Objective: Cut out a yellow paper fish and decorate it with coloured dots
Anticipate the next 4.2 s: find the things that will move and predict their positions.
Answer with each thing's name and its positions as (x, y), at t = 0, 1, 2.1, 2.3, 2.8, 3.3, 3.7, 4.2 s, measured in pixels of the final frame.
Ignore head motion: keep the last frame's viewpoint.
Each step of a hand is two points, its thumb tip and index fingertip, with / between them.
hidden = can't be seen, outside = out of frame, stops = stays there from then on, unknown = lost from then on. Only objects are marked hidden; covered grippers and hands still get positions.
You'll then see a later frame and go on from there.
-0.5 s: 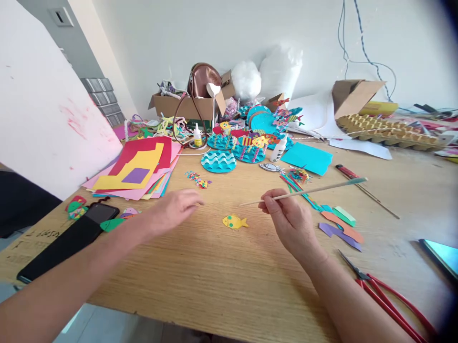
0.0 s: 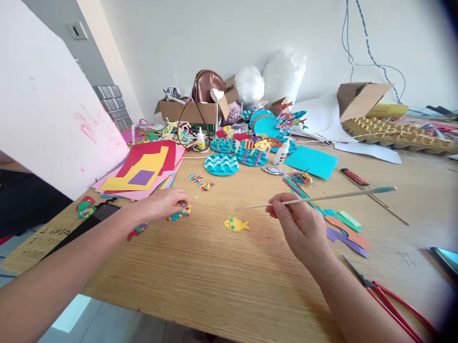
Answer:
thin wooden stick with teal end: (321, 198) (315, 198) (315, 196) (315, 197) (317, 196) (316, 197) (305, 196) (286, 226)
small green paper dot: hidden hidden hidden hidden hidden (185, 208) (229, 220) (242, 210)
left hand: (182, 208)/(185, 210) (180, 206)/(180, 210) (164, 209)/(167, 213) (167, 211)/(168, 215) (164, 210)/(164, 216) (182, 208)/(182, 212) (226, 222)/(229, 225) (245, 213)/(241, 210)
right hand: (275, 202)/(270, 209) (272, 202)/(267, 211) (272, 202)/(268, 210) (273, 204)/(269, 210) (273, 203)/(268, 209) (271, 202)/(267, 209) (272, 202)/(268, 209) (259, 208)/(256, 204)

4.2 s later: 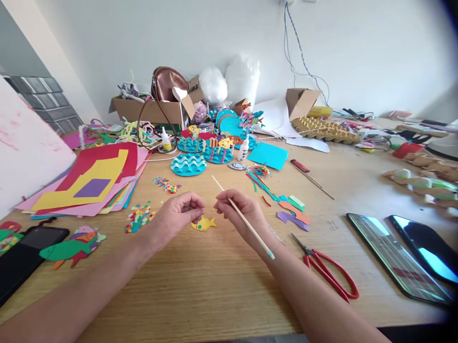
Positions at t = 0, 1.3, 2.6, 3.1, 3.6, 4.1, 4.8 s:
thin wooden stick with teal end: (243, 217) (224, 223) (209, 227) (209, 227) (222, 215) (233, 208) (230, 210)
small green paper dot: (204, 209) hidden hidden hidden (198, 226) stops
left hand: (205, 211)/(203, 209) (180, 227)/(192, 227) (186, 234)/(196, 230) stops
right hand: (219, 204)/(217, 201) (212, 215)/(206, 211) (202, 219)/(195, 218) (202, 219)/(195, 218) (205, 206)/(201, 212) (210, 213)/(212, 233) (209, 216)/(212, 234)

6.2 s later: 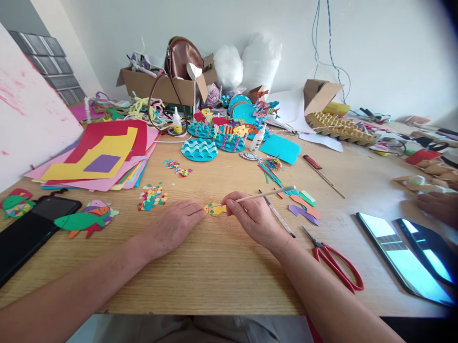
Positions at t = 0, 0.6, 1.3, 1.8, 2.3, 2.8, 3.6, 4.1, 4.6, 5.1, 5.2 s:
thin wooden stick with teal end: (253, 196) (250, 197) (260, 193) (297, 188) (299, 189) (296, 190) (264, 193) (253, 209) stops
small teal paper dot: hidden hidden hidden hidden hidden hidden (216, 204) (229, 202) stops
left hand: (198, 218)/(207, 215) (198, 217)/(208, 216) (198, 218)/(208, 217) (153, 187)/(154, 188) (146, 208)/(149, 209) (144, 207)/(145, 212) (216, 204)/(213, 205) (228, 203)/(227, 204) (229, 203)/(228, 205) (227, 203)/(226, 204) (222, 201)/(222, 202)
right hand: (228, 201)/(228, 218) (226, 201)/(228, 219) (234, 196)/(232, 215) (255, 185)/(247, 200) (256, 186)/(247, 197) (257, 186)/(249, 201) (247, 189)/(239, 188) (232, 202)/(228, 197) stops

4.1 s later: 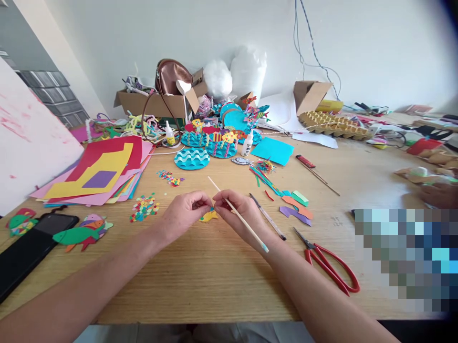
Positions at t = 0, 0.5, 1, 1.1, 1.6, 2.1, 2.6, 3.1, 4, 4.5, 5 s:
thin wooden stick with teal end: (238, 213) (236, 215) (234, 215) (235, 214) (223, 223) (221, 222) (221, 222) (221, 223) (220, 222) (244, 203) (236, 197)
small teal paper dot: (213, 208) (212, 208) (210, 208) (211, 208) (205, 215) stops
left hand: (213, 209)/(213, 210) (214, 209)/(214, 211) (212, 209)/(212, 210) (207, 208)/(209, 208) (187, 218)/(197, 220) stops
right hand: (218, 208)/(214, 203) (217, 209)/(213, 205) (215, 209)/(212, 206) (216, 209)/(212, 205) (213, 216)/(205, 216) (212, 215)/(204, 215) (213, 215)/(205, 215) (213, 217)/(206, 215) (212, 217)/(206, 214) (222, 196)/(216, 199) (215, 206)/(218, 222)

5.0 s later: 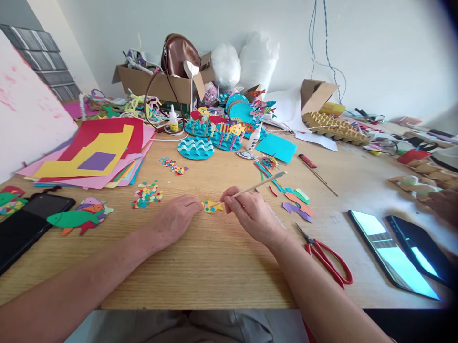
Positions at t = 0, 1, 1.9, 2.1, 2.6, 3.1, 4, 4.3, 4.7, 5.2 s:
left hand: (192, 208)/(203, 212) (192, 208)/(203, 213) (197, 211)/(206, 213) (207, 222)/(211, 221) (209, 224)/(212, 220) (207, 223)/(213, 218) (208, 221)/(212, 218) stops

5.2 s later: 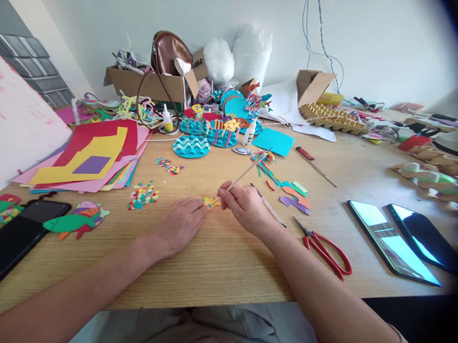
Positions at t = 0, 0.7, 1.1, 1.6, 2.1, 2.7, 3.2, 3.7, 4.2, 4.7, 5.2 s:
thin wooden stick with teal end: (239, 179) (240, 179) (246, 177) (262, 174) stops
left hand: (204, 216)/(208, 213) (203, 217)/(209, 212) (202, 219)/(207, 216) (134, 190)/(136, 196) (134, 204)/(138, 204) (142, 199)/(143, 202) (139, 199)/(138, 200) (142, 195)/(145, 200) (122, 201)/(129, 207) (133, 193)/(137, 196) (129, 189)/(133, 194)
right hand: (220, 191)/(223, 206) (220, 190)/(224, 208) (226, 188)/(228, 206) (234, 185)/(234, 201) (235, 184)/(234, 199) (235, 185)/(235, 200) (235, 185)/(235, 202) stops

